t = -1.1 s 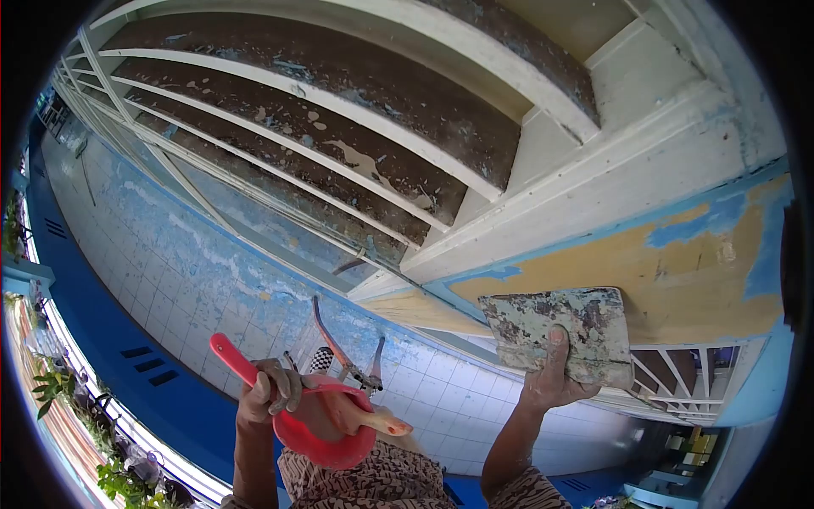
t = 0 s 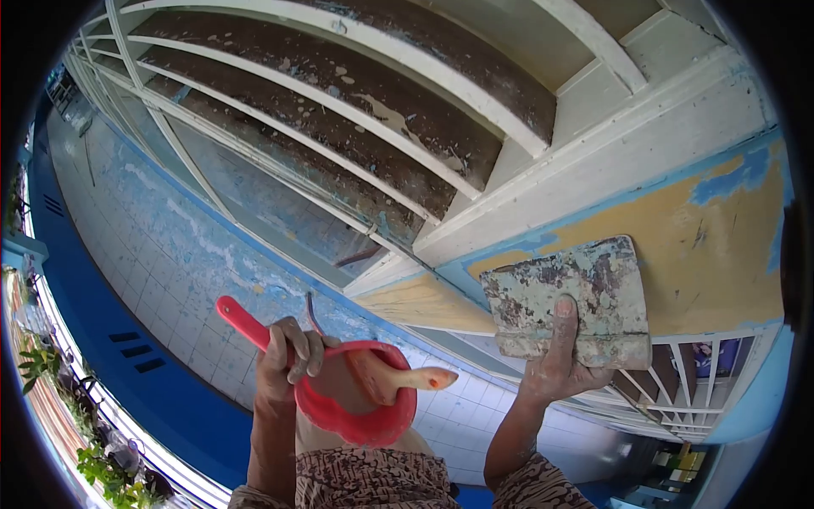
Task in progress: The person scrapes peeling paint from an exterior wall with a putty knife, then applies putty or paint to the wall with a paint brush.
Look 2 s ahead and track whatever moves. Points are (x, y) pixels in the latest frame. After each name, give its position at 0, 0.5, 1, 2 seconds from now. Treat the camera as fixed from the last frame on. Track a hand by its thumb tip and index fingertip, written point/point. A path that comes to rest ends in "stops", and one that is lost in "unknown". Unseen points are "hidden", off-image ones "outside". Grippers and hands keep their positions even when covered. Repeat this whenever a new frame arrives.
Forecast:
wide paint-stained putty knife: (567, 305) (592, 296) (558, 308) (550, 314)
wooden-handled paint brush: (397, 378) (386, 385) (389, 387) (378, 379)
left hand: (267, 327)/(302, 357) (271, 340)/(302, 368) (278, 343)/(307, 371) (272, 329)/(299, 355)
right hand: (565, 308)/(601, 301) (596, 309)/(625, 286) (579, 305)/(602, 264) (570, 307)/(582, 272)

